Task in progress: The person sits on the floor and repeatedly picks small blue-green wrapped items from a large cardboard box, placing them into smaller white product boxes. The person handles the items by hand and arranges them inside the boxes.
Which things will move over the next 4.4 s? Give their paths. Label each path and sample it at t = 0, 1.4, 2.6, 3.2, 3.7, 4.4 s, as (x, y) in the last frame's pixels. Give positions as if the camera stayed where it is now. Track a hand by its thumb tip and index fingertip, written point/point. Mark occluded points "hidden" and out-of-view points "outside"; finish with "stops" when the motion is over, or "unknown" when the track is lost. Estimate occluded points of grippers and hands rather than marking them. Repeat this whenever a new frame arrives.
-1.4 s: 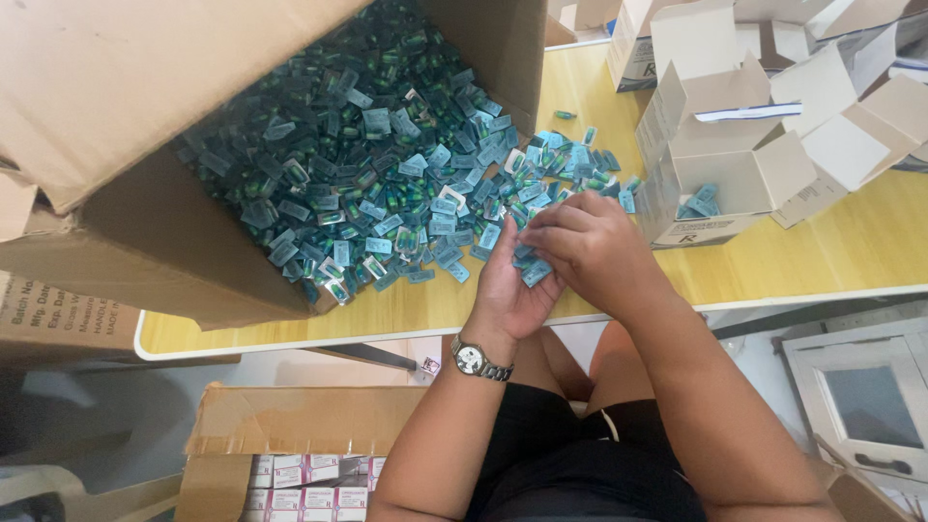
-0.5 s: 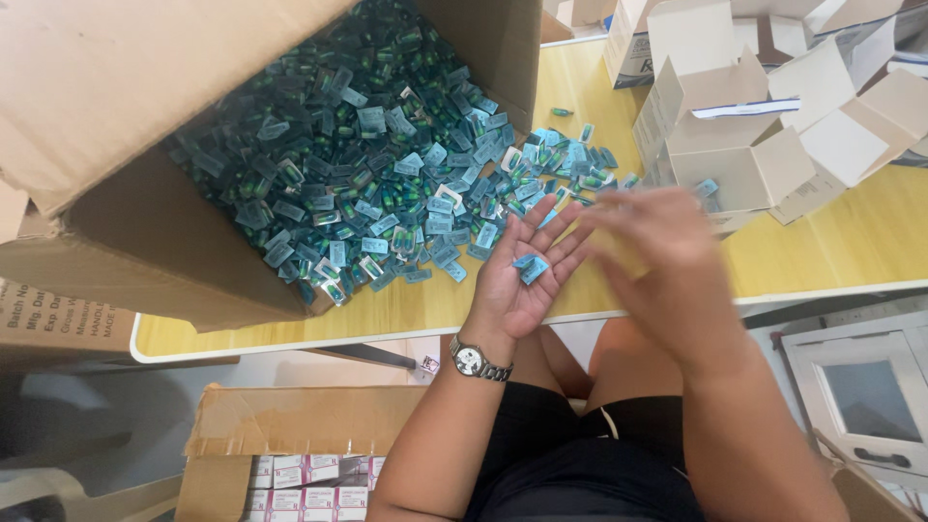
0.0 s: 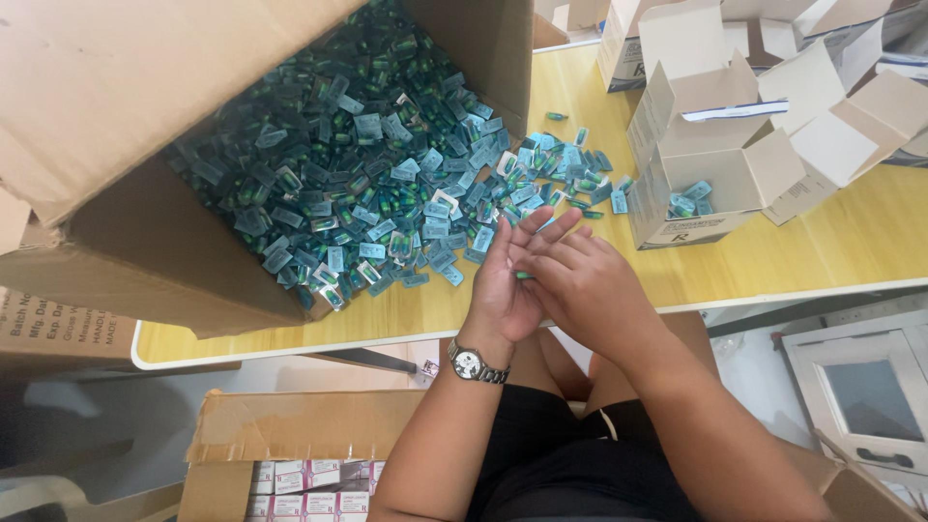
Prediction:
blue-green blister packet: hidden hidden hidden (578, 225) (747, 186) hidden
blue-green blister packet: hidden (529, 244) hidden (538, 226) (532, 225) (547, 229)
blue-green blister packet: hidden (532, 253) hidden (550, 239) (546, 237) (560, 242)
blue-green blister packet: hidden (542, 237) hidden hidden (562, 219) (578, 237)
left hand: (498, 217)/(548, 211) (469, 229)/(485, 227) (533, 219)/(555, 199) (526, 191)/(548, 173) (514, 188)/(537, 173) (523, 194)/(561, 170)
right hand: (532, 282)/(524, 265) (533, 200)/(532, 182) (622, 185)/(609, 183) (584, 234)/(593, 214) (768, 200)/(778, 198) (561, 271)/(575, 226)

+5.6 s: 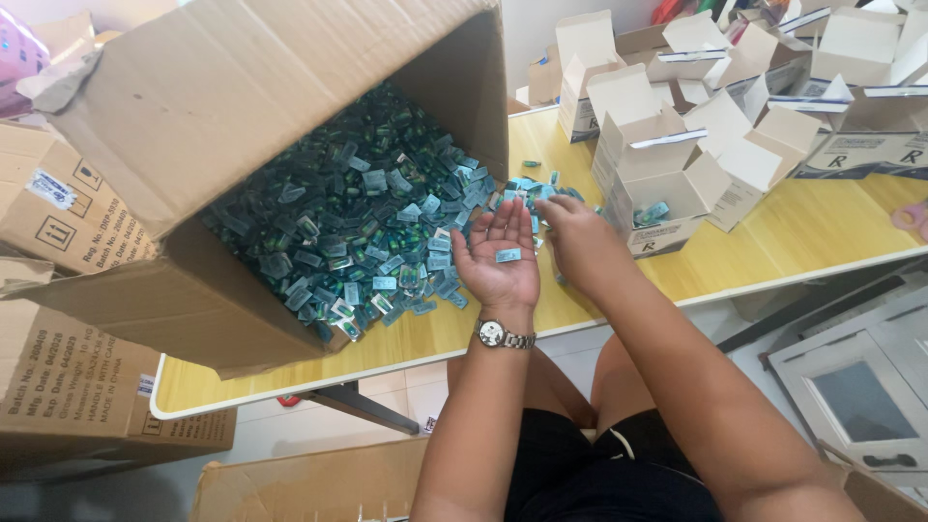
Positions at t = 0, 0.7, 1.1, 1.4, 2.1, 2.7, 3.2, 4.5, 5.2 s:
blue-green blister packet: (508, 255) (509, 255) (660, 159) hidden hidden hidden hidden hidden hidden
blue-green blister packet: hidden hidden hidden hidden hidden (518, 213) (524, 211) (642, 186) hidden
left hand: (453, 231)/(488, 219) (468, 221)/(503, 198) (463, 218)/(491, 198) (476, 175)/(482, 166) (500, 214)/(503, 200) (511, 225)/(510, 208) (512, 217)/(513, 209) (498, 213)/(496, 205) (519, 243)/(511, 233)
right hand: (555, 234)/(541, 207) (513, 264)/(504, 245) (653, 172)/(659, 156) (595, 184)/(587, 166) (521, 205)/(521, 200) (528, 200)/(525, 195) (530, 201)/(522, 195) (639, 193)/(639, 163) (526, 270)/(527, 218)

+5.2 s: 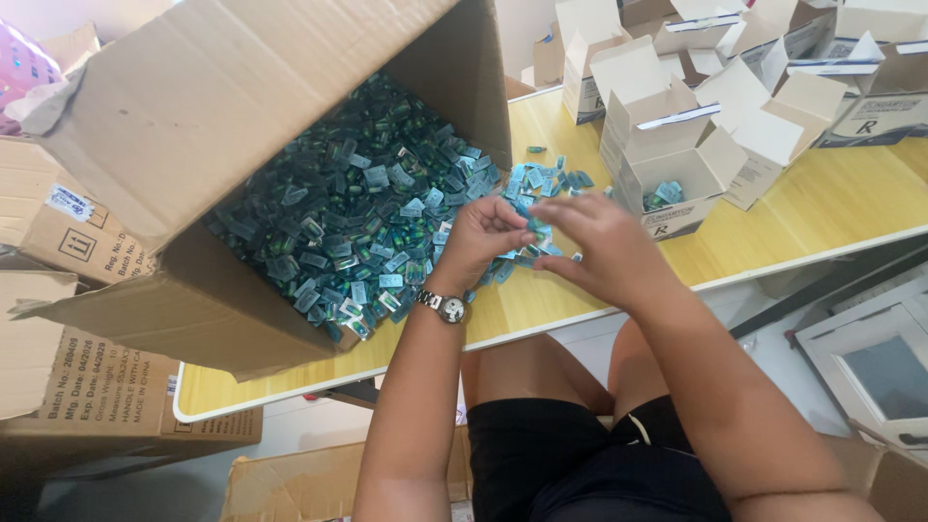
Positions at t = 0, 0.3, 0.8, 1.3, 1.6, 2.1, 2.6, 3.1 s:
blue-green blister packet: (528, 222) (550, 228) hidden hidden hidden hidden hidden hidden
blue-green blister packet: hidden hidden hidden hidden (548, 235) (622, 162) hidden hidden
blue-green blister packet: hidden hidden hidden (529, 266) (529, 266) (529, 266) (529, 266) (549, 224)
left hand: (529, 236)/(521, 226) (532, 236)/(532, 226) (534, 243)/(545, 225) (527, 233)/(530, 228) (526, 238)/(530, 229) (513, 235)/(517, 232) (505, 227)/(511, 223) (502, 228)/(506, 222)
right hand: (536, 267)/(536, 213) (553, 238)/(549, 219) (679, 171)/(697, 138) (556, 247)/(543, 231) (553, 242)/(547, 230) (635, 177)/(634, 171) (543, 255)/(544, 234) (553, 232)/(553, 220)

